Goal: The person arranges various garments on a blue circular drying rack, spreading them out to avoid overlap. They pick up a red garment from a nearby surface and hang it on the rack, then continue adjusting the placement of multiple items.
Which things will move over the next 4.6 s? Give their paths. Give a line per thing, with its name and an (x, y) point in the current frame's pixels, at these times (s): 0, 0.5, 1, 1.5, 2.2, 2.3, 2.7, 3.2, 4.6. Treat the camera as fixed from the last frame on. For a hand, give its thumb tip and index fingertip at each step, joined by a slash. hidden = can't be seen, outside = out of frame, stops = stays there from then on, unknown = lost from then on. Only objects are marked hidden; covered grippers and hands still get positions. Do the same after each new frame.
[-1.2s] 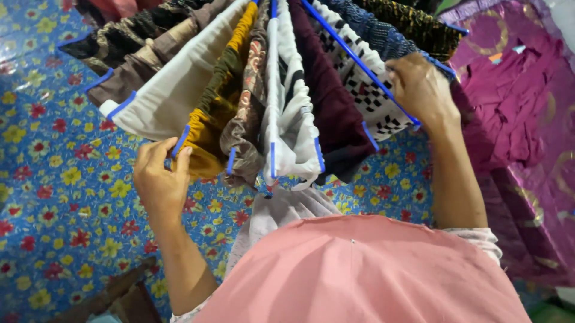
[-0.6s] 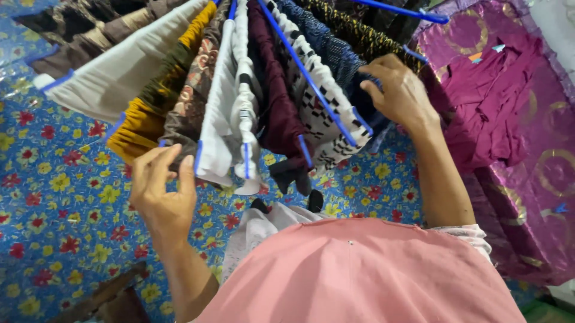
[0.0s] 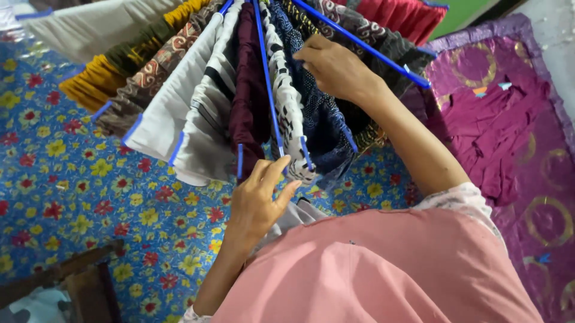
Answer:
black and white checked garment: (287, 108) (269, 104) (205, 113) stops
blue patterned garment: (319, 112) (301, 118) (276, 111) (257, 102) (238, 101) stops
black and gold patterned garment: (359, 121) (359, 121) (359, 121) (359, 121) (265, 105) (262, 102) (273, 109) (281, 118) (302, 143)
grey and maroon swirl-patterned garment: (386, 49) (386, 49) (386, 49) (386, 49) (386, 49) (386, 49) (386, 49) (323, 108) (330, 119)
left hand: (297, 182)/(287, 157) (285, 175)/(277, 156) (294, 184)/(282, 158) (284, 181)/(277, 165) (292, 190)/(285, 168) (303, 191)/(296, 164) (295, 185)/(298, 169) (278, 151)/(278, 138) (280, 51)/(280, 43)
right hand: (312, 66)/(297, 56) (291, 49)/(263, 45) (302, 48)/(270, 40) (287, 39)/(260, 26) (296, 39)/(273, 33) (297, 46)/(272, 38) (299, 63)/(277, 61) (343, 137)/(343, 102) (345, 167)/(339, 142)

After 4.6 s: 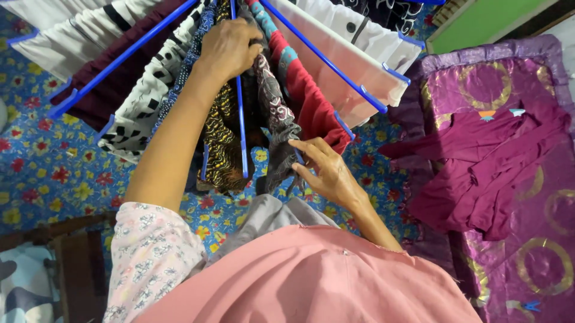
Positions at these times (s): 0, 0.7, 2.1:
blue circular drying rack: (225, 36) (221, 22) (218, 8)
grey and maroon swirl-patterned garment: (279, 117) (279, 121) (266, 122)
red garment with teal band: (307, 97) (307, 97) (296, 108)
left hand: (255, 44)/(256, 37) (277, 89)/(273, 89) (254, 41)/(256, 34)
right hand: (296, 167)/(291, 142) (297, 171)/(294, 148) (328, 150)/(327, 131)

